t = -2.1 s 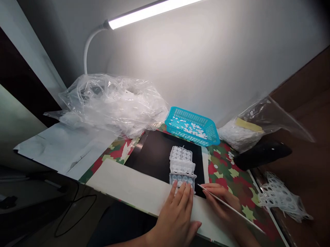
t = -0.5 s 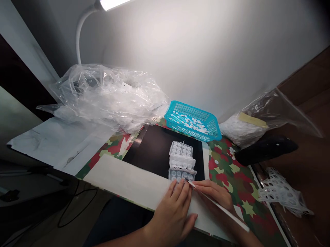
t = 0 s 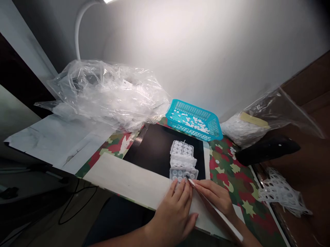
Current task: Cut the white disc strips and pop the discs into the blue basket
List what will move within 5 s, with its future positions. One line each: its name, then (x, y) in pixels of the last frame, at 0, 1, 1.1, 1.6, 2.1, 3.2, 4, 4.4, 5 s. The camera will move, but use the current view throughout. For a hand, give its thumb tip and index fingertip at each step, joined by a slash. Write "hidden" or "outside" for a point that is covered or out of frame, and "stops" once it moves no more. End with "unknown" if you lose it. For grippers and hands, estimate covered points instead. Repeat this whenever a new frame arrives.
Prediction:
long white cutting tool: (216, 209) (214, 202) (213, 202) (213, 199) (214, 193) (219, 192) (207, 198) (205, 192) (207, 186)
right hand: (203, 192)/(193, 185) (198, 192)/(190, 188) (198, 192)/(189, 187) (196, 188)/(189, 186) (195, 186)/(191, 185) (197, 183)/(192, 181) (191, 190)/(182, 183) (191, 184)/(182, 180) (189, 181)/(184, 182)

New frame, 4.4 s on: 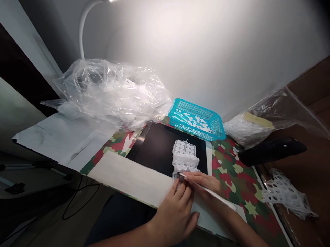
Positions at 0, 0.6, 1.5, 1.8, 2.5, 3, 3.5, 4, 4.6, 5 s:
long white cutting tool: (208, 191) (210, 186) (206, 197) (207, 192) (210, 196) (208, 202) (212, 195) (219, 201) (213, 210) (209, 202)
left hand: (200, 216)/(196, 189) (201, 216)/(197, 190) (200, 216)/(197, 189) (200, 213)/(197, 188) (188, 212)/(187, 185) (189, 211)/(186, 186) (188, 211)/(188, 184) (189, 210)/(188, 183) (190, 209)/(188, 186) (190, 209)/(188, 184)
right hand: (193, 183)/(185, 179) (192, 180)/(187, 181) (192, 185)/(185, 178) (194, 180)/(186, 173) (193, 186)/(187, 185) (193, 188)/(184, 182) (193, 184)/(189, 182) (199, 189)/(194, 187) (198, 193)/(190, 185) (198, 186)/(188, 179)

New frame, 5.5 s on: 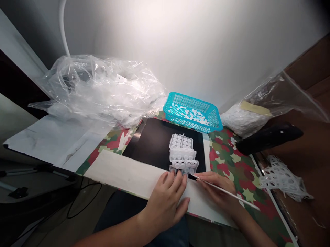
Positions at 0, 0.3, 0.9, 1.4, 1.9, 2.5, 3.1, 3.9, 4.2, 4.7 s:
long white cutting tool: (225, 191) (222, 198) (229, 192) (230, 183) (231, 194) (223, 204) (214, 198) (236, 192) (232, 192) (231, 192)
left hand: (189, 199)/(189, 176) (188, 199)/(189, 177) (191, 201)/(189, 177) (199, 200)/(192, 172) (199, 199)/(192, 174) (198, 198)/(193, 174) (197, 196)/(193, 174) (194, 197)/(193, 176) (197, 196)/(194, 175) (197, 194)/(195, 175)
right hand: (203, 182)/(199, 180) (204, 185)/(196, 182) (205, 182)/(201, 179) (206, 175)/(204, 172) (209, 184)/(205, 182) (207, 187)/(197, 181) (203, 179)/(193, 176) (211, 182)/(207, 180) (211, 183)/(206, 182) (211, 184)/(204, 183)

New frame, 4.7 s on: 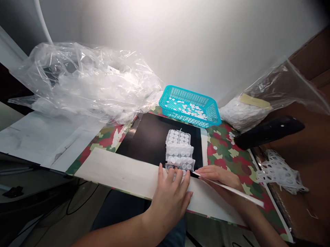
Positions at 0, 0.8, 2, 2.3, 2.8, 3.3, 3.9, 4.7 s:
long white cutting tool: (228, 189) (219, 187) (214, 210) (210, 203) (238, 198) (210, 190) (200, 198) (232, 176)
left hand: (193, 192)/(191, 172) (190, 189)/(191, 172) (185, 197)/(185, 177) (184, 196)/(185, 178) (184, 198)/(185, 171) (177, 203)/(178, 176) stops
right hand: (208, 181)/(201, 180) (202, 175)/(194, 171) (198, 190)/(187, 185) (196, 183)/(186, 178) (204, 183)/(201, 179) (189, 179)/(184, 177) (186, 182)/(175, 176) (202, 169)/(200, 165)

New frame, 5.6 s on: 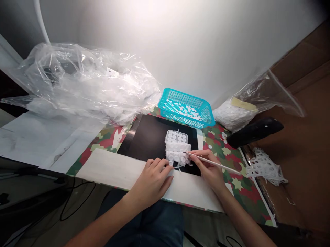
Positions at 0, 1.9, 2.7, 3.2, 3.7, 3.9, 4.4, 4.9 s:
long white cutting tool: (213, 163) (216, 158) (269, 167) stops
white sheet of disc strips: (177, 149) (177, 149) (177, 149) (179, 153) hidden hidden (175, 129) (178, 116)
blue plastic basket: (186, 108) (186, 108) (186, 108) (186, 107) (175, 141) (177, 150) (179, 145) (179, 145)
right hand: (194, 158)/(194, 157) (212, 162)/(211, 164) (211, 160)/(209, 161) (196, 122)/(192, 119) (190, 167)/(183, 163) (191, 181)/(189, 171) (212, 71)/(200, 96) (193, 93)/(201, 106)

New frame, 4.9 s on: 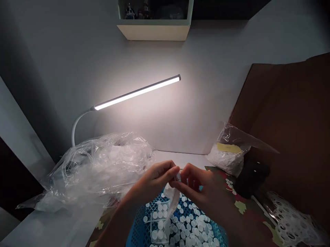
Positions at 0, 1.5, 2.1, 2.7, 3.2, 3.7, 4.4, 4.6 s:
white sheet of disc strips: (168, 208) (206, 192) (186, 193) (179, 209) (191, 194) (173, 212) (165, 196) (163, 197)
left hand: (178, 169)/(176, 182) (196, 222)/(195, 207) (178, 189)/(178, 190) (181, 190)/(181, 190) (176, 181)/(175, 184) (182, 184)/(180, 195) (163, 158)/(158, 169) (164, 155)/(162, 168)
right hand: (175, 183)/(185, 188) (233, 163)/(240, 162) (221, 164)/(221, 165) (183, 196)/(178, 174) (198, 173)/(196, 165) (186, 178)/(186, 188) (208, 163)/(211, 174) (201, 171)/(207, 184)

